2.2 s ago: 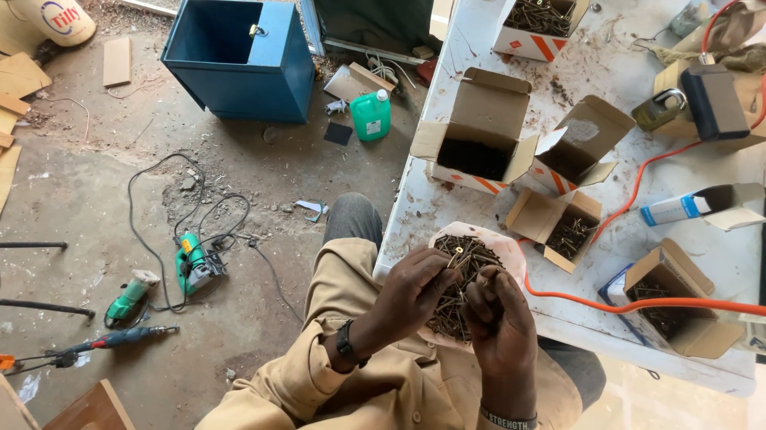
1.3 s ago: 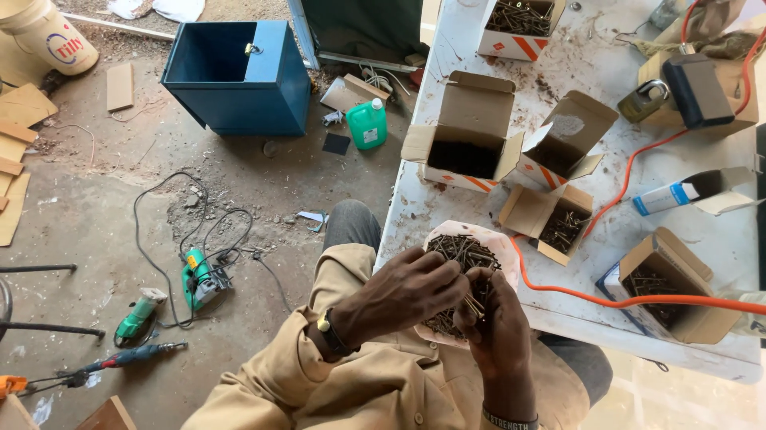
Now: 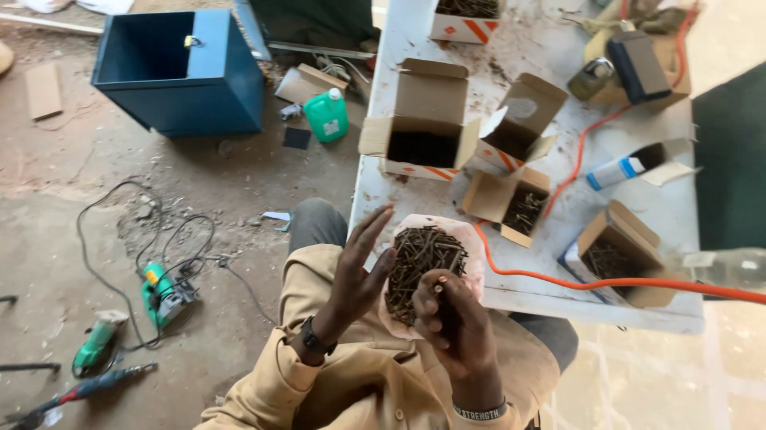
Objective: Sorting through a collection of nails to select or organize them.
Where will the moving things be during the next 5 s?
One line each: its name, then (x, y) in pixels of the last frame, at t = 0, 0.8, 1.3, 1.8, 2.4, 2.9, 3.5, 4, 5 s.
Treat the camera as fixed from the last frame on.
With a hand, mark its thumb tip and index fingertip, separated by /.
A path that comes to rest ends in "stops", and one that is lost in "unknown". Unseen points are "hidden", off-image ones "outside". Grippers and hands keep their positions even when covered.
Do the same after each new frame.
small bunch of brass screws: hidden hidden hidden hidden hidden hidden hidden (446, 275) (446, 295)
right hand: (448, 281)/(426, 278) (617, 266)/(611, 232) (609, 269)/(601, 256) (454, 332)/(446, 319) (451, 258)/(443, 256) (428, 305)/(433, 290) (448, 278)/(449, 262) (447, 277)/(446, 264) (460, 296)/(465, 291)

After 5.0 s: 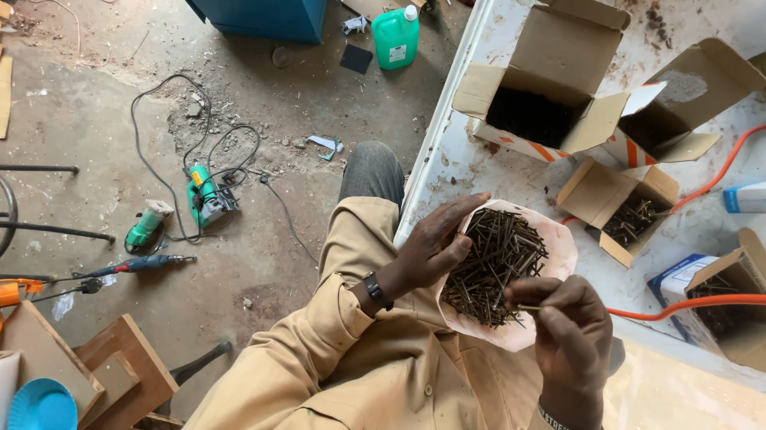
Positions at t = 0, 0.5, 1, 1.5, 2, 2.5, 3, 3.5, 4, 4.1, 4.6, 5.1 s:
small bunch of brass screws: (527, 308) hidden hidden hidden hidden hidden (567, 313) (550, 282) hidden hidden hidden hidden
right hand: (545, 315)/(553, 310) (505, 279)/(508, 275) (511, 271)/(529, 260) (492, 298)/(502, 292) (490, 296)/(501, 308) (492, 297)/(495, 295) (577, 334)/(576, 327) (557, 308)/(554, 269) (472, 304)/(490, 299) (477, 301)/(488, 296) (490, 292)/(498, 259) (489, 268)/(490, 270)

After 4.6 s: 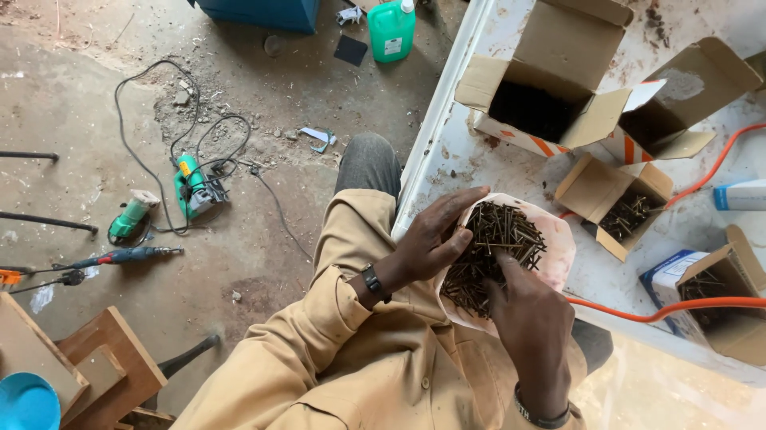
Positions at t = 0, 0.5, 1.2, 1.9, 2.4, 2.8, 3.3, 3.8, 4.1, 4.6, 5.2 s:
small bunch of brass screws: hidden hidden hidden (518, 261) hidden hidden hidden hidden hidden hidden (527, 279)
right hand: (489, 284)/(498, 252) (489, 261)/(490, 262) (481, 259)/(492, 260) (555, 253)/(516, 228) (554, 256)/(538, 255) (508, 245)/(501, 226) (488, 299)/(492, 298) (532, 242)/(529, 246) (525, 238)/(523, 237) (497, 260)/(498, 265) (528, 280)/(528, 281)

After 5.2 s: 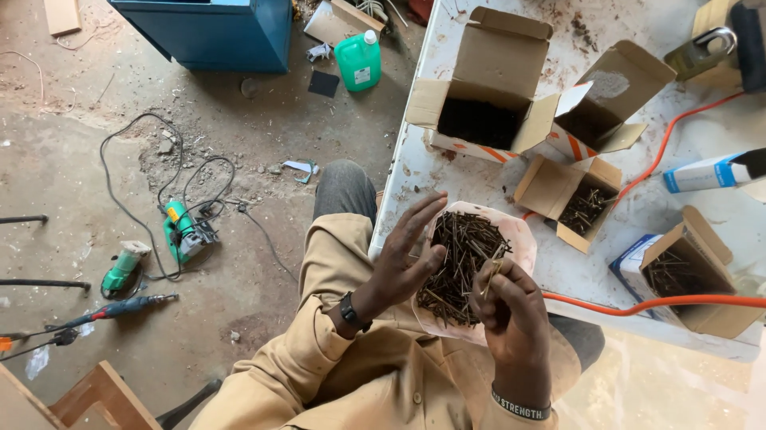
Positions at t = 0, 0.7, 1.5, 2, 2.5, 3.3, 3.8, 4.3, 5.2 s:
pinkish-white plastic tub of nails: (474, 272) (476, 271) (479, 274) (482, 264) (485, 266) (485, 259) stops
small bunch of brass screws: (491, 281) (492, 270) (494, 278) (514, 276) (543, 271) hidden hidden hidden (516, 269)
left hand: (441, 247)/(444, 202) (438, 249)/(447, 202) (438, 249)/(450, 204) (436, 239)/(442, 198) (429, 231)/(430, 200) (415, 214)/(431, 195) (417, 215)/(431, 198) (420, 215)/(430, 198) (425, 216)/(433, 203)
right hand: (492, 282)/(492, 282) (496, 270)/(489, 239) (509, 268)/(502, 258) (537, 271)/(533, 264) (543, 276)/(533, 267) (441, 235)/(449, 217) (462, 242)/(473, 233) (473, 246)/(483, 242) (523, 266)/(517, 263)

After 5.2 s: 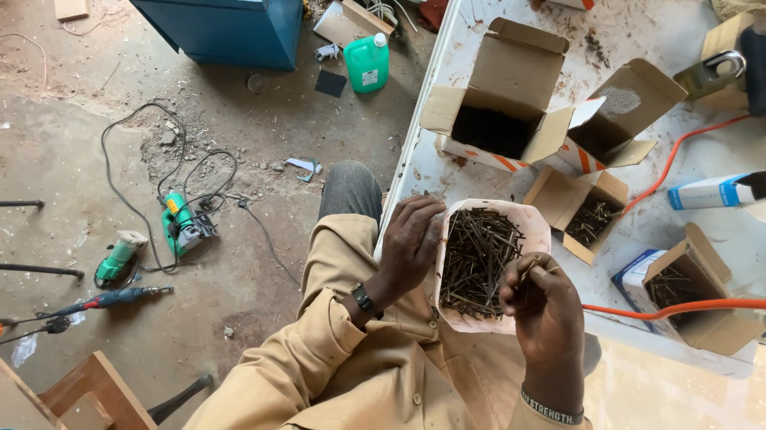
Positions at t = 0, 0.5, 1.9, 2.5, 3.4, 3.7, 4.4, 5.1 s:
small bunch of brass screws: (524, 277) (538, 285) (520, 260) hidden hidden hidden hidden hidden
right hand: (531, 275)/(526, 272) (549, 283)/(529, 269) (498, 257)/(503, 241) (472, 261)/(483, 261) (466, 266)/(476, 264) (469, 270)/(476, 267) (461, 268)/(462, 257) (448, 270)/(453, 258)

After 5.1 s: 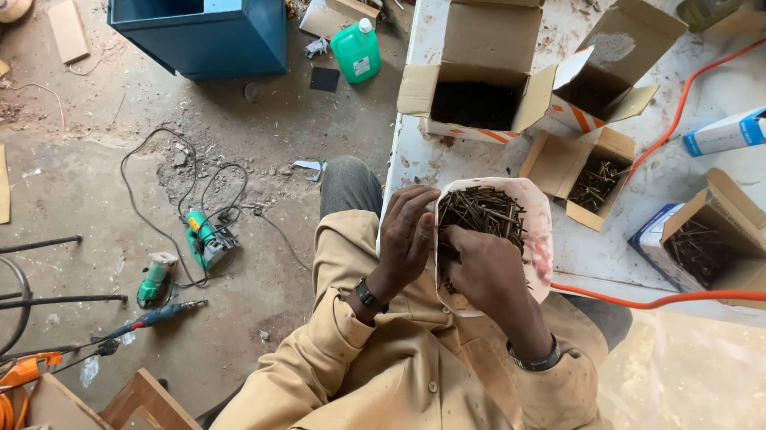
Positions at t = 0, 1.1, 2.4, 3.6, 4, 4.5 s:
pinkish-white plastic tub of nails: (493, 247) (486, 245) (478, 233) (488, 235) (491, 238) (491, 240)
left hand: (426, 215)/(438, 191) (427, 216)/(434, 192) (426, 213)/(431, 186) (428, 210)/(436, 180) (427, 209)/(436, 183) (452, 237)/(445, 182)
right hand: (445, 256)/(449, 243) (469, 270)/(464, 253) (482, 270)/(499, 283) (464, 243)/(455, 238) (467, 219)/(467, 218) (479, 227)/(474, 227)

